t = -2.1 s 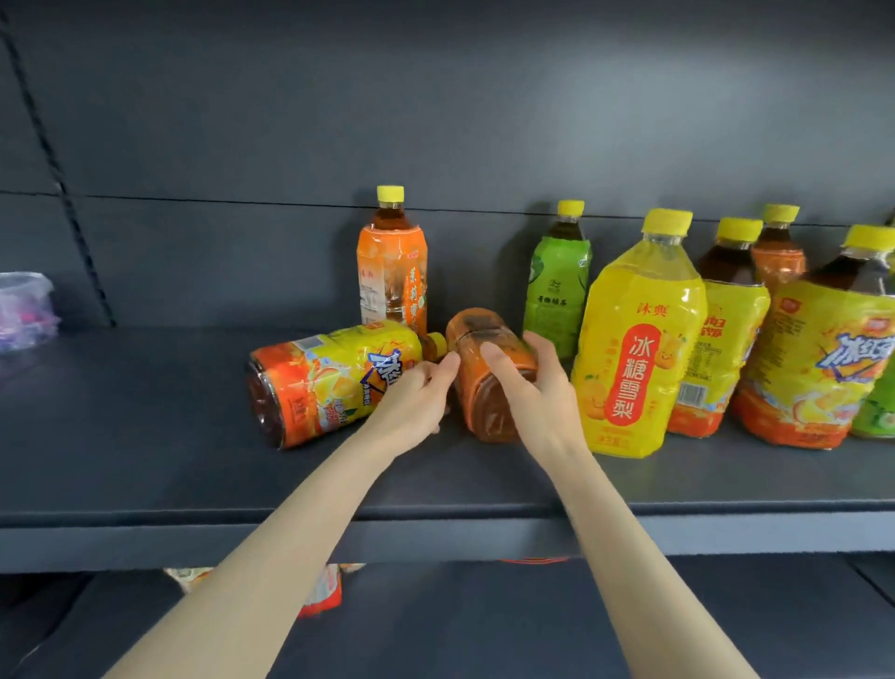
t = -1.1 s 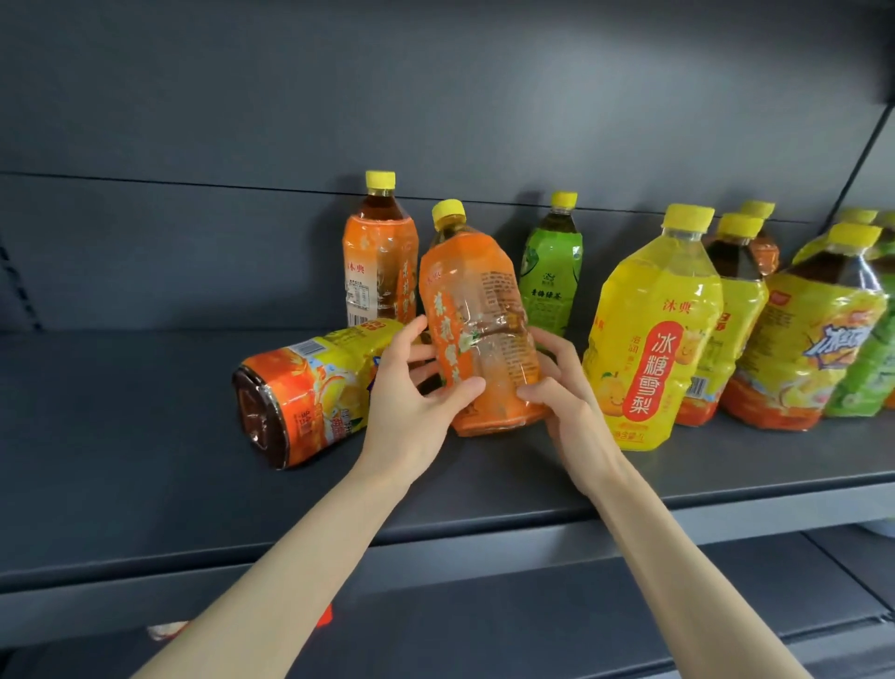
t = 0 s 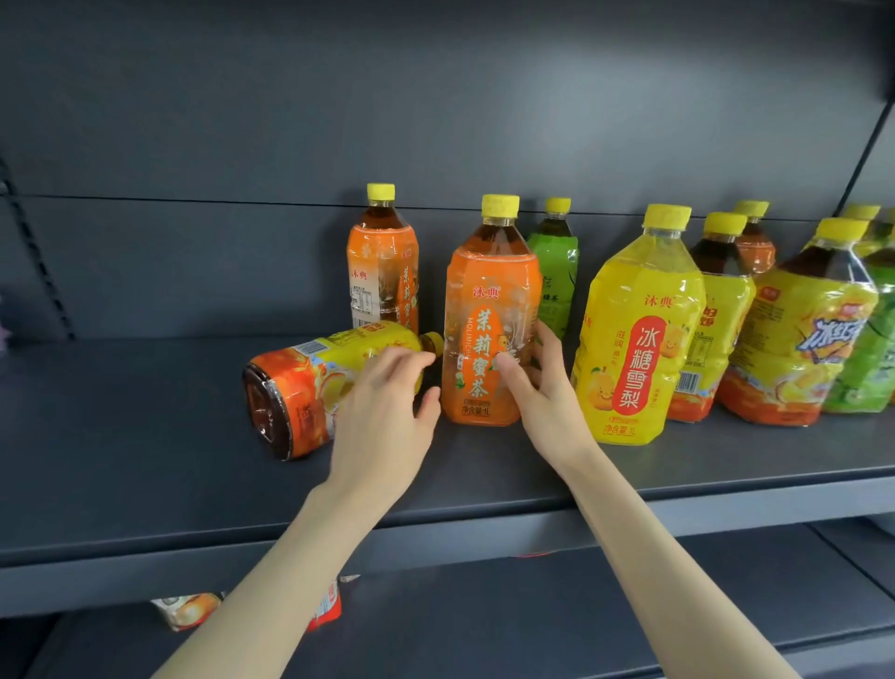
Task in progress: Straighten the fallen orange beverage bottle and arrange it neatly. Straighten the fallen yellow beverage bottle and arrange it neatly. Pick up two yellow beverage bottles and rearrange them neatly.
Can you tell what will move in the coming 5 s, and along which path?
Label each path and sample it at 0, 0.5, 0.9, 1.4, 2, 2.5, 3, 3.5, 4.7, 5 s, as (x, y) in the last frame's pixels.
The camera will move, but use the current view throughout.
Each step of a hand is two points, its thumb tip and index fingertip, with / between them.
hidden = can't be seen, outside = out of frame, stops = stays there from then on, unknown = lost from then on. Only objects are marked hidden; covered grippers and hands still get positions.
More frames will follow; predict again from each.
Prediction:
yellow-label iced black tea bottle: (329, 381) (345, 373) (338, 365) (332, 346) (378, 350) (376, 351) (557, 373) (641, 378) (633, 373) (660, 386)
yellow-label iced black tea bottle: (716, 325) (716, 325) (716, 325) (716, 325) (716, 325) (716, 325) (716, 325) (716, 325) (764, 370) (846, 388)
left hand: (433, 388)/(427, 354) (403, 379)/(350, 318) (383, 373)/(331, 317) (339, 374)/(278, 323) (379, 398)/(345, 329) (370, 324)/(358, 320) (590, 354)/(544, 333) (709, 360)/(645, 353) (696, 364)/(627, 352) (737, 386)/(664, 371)
right hand: (494, 353)/(527, 313) (479, 358)/(525, 313) (478, 370)/(481, 360) (354, 325)/(363, 284) (401, 348)/(403, 309) (400, 353)/(401, 314) (631, 374)/(591, 321) (750, 342)/(757, 306) (758, 384)/(759, 354) (847, 393)/(834, 365)

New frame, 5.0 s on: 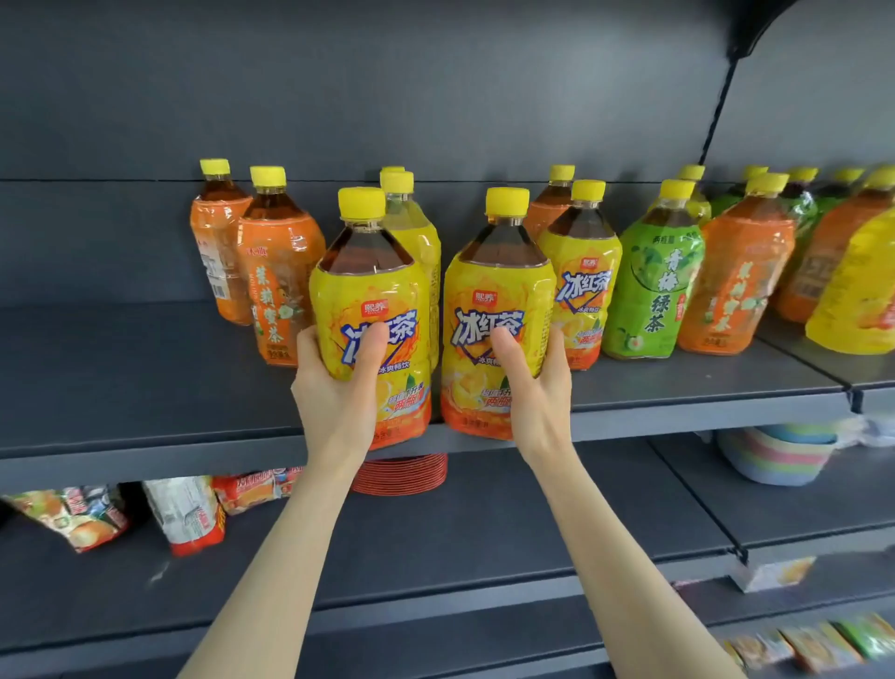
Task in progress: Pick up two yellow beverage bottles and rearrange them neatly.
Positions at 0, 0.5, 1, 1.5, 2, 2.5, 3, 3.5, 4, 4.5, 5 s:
yellow-label iced black tea bottle: (372, 329) (775, 460) outside outside outside outside outside outside outside outside outside
yellow-label iced black tea bottle: (496, 325) (853, 453) outside outside outside outside outside outside outside outside outside
left hand: (377, 322)/(352, 314) (797, 444)/(726, 410) outside outside outside outside outside outside outside outside outside
right hand: (491, 329)/(510, 308) outside/(884, 447) outside outside outside outside outside outside outside outside outside

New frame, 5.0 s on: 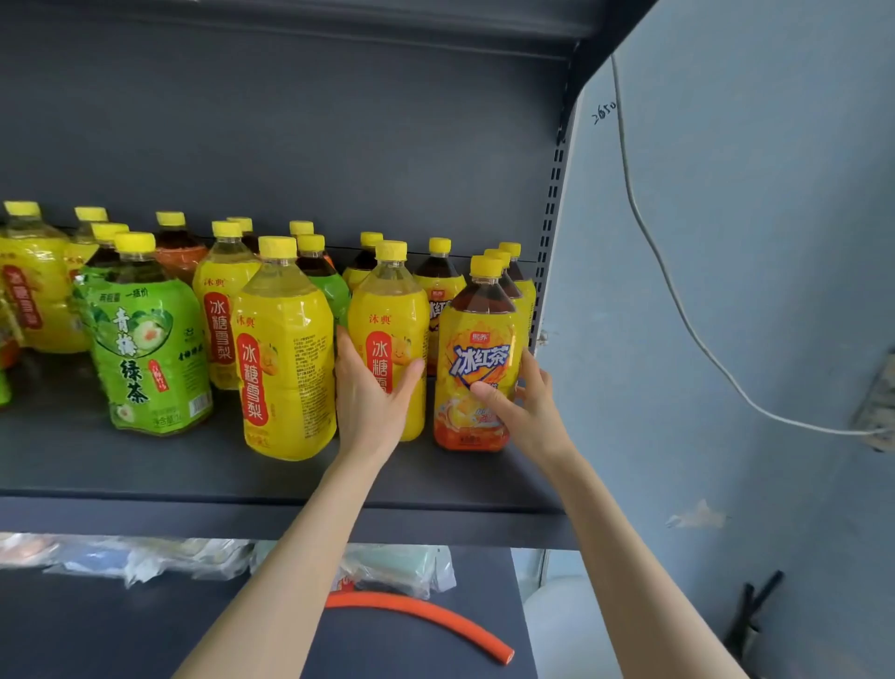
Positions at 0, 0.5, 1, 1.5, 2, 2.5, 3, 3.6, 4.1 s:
yellow pear drink bottle: (387, 340) (391, 348) (385, 376) (359, 371) (319, 381) outside outside outside outside
yellow pear drink bottle: (285, 358) (285, 358) (285, 358) (289, 360) (237, 382) outside outside outside outside
left hand: (419, 354)/(340, 319) (422, 367)/(343, 335) (332, 391)/(303, 371) (298, 377)/(272, 346) (236, 401)/(231, 361) outside outside outside outside
right hand: (468, 383)/(503, 344) (470, 374)/(503, 349) (392, 378)/(405, 355) (365, 367)/(390, 356) (359, 371)/(376, 363) (120, 360)/(156, 363) outside outside outside/(67, 310)

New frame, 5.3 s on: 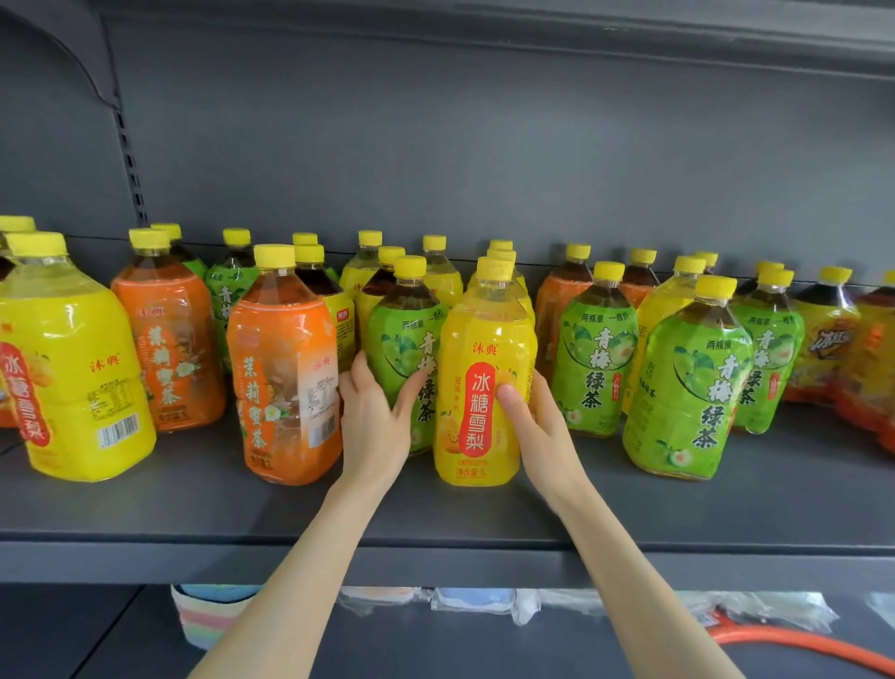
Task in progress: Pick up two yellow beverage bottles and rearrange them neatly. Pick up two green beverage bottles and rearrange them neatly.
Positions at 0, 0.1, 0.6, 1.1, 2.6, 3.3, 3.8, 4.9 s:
yellow pear drink bottle: (484, 381) (483, 381) (473, 371) (457, 360) stops
green plum tea bottle: (404, 357) (397, 358) (382, 382) (401, 395) (378, 467) outside outside outside
green plum tea bottle: (689, 388) (689, 388) (689, 388) (689, 388) (544, 454) (104, 425) (148, 376) (196, 350)
left hand: (420, 371)/(361, 346) (413, 376)/(353, 352) (398, 398)/(339, 369) (407, 407)/(353, 372) (392, 474)/(361, 434) outside outside outside
right hand: (498, 389)/(497, 360) (500, 387)/(498, 358) (485, 373)/(494, 353) (529, 395)/(530, 388) (542, 475)/(537, 426) (36, 431)/(158, 398) (93, 384)/(198, 360) (168, 352)/(250, 341)

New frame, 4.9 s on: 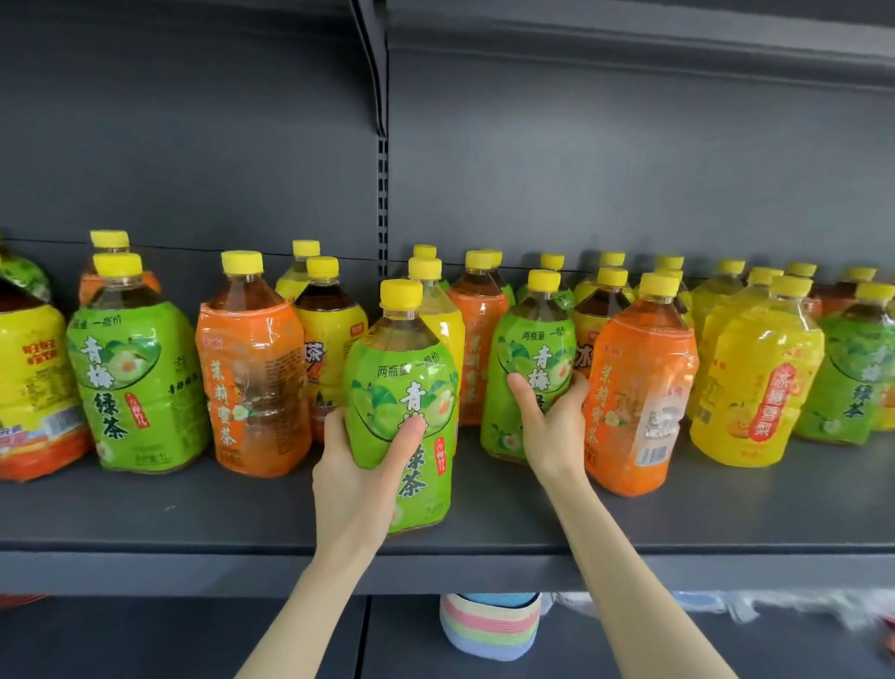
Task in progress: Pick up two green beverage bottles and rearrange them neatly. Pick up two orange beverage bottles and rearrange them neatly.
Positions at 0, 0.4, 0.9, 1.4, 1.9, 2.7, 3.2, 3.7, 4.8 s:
green plum tea bottle: (401, 417) (424, 416) (501, 419) (519, 396) stops
green plum tea bottle: (530, 371) (505, 361) (491, 316) (491, 316) (491, 316) (491, 316) (491, 316) (491, 316) hidden
orange jasmine honey tea bottle: (639, 392) (639, 392) (639, 392) (639, 392) (639, 392) (628, 415) (447, 435) (358, 412) outside
orange jasmine honey tea bottle: (253, 375) (253, 375) (253, 375) (253, 375) (253, 375) (253, 375) (253, 375) (268, 374) outside
left hand: (413, 424)/(379, 397) (437, 428)/(400, 395) (473, 420)/(448, 386) (440, 388)/(372, 352) (436, 394)/(378, 358) (445, 424)/(390, 384) (272, 419)/(213, 393) (274, 405)/(217, 374) outside
right hand: (511, 373)/(560, 360) (493, 365)/(525, 352) (510, 438)/(520, 386) (517, 409)/(535, 371) (569, 411)/(615, 382) (596, 414)/(655, 398) (425, 447)/(462, 426) (320, 423)/(376, 410) outside

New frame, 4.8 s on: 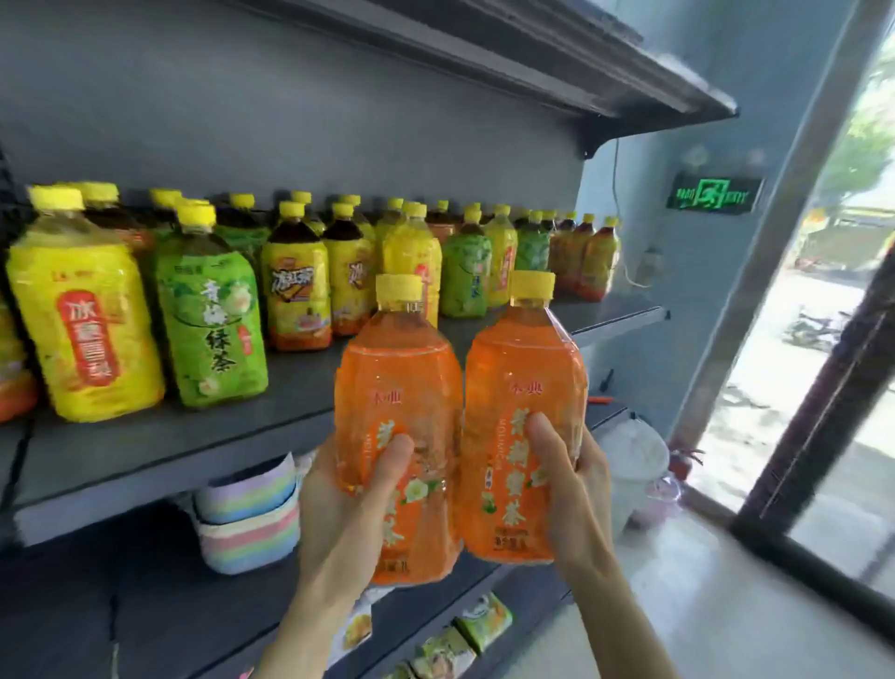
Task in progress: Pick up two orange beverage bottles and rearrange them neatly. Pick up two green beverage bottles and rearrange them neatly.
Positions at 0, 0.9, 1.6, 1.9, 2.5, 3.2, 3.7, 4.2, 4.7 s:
orange jasmine honey tea bottle: (523, 427) (600, 276) (574, 258) stops
orange jasmine honey tea bottle: (399, 437) (543, 277) (540, 266) (531, 265) stops
green plum tea bottle: (466, 269) (466, 269) (466, 269) (466, 269) (468, 265) (446, 272) (470, 279) (523, 283) (530, 304)
green plum tea bottle: (531, 248) (531, 248) (531, 248) (531, 248) (528, 259) (532, 265) (554, 274) (558, 285) (541, 299)
left hand: (410, 442)/(394, 421) (554, 271)/(527, 270) (549, 270)/(510, 263) (540, 268)/(494, 263) (503, 243)/(450, 246) (472, 253)/(435, 260) (509, 259)/(457, 267) (555, 274)/(533, 264) (572, 289)/(536, 282)
right hand: (525, 425)/(515, 417) (596, 278)/(584, 295) (559, 262)/(540, 267) (556, 261)/(546, 259) (560, 239)/(549, 240) (555, 248)/(548, 247) (584, 254)/(579, 251) (595, 269)/(580, 268) (593, 274)/(565, 273)

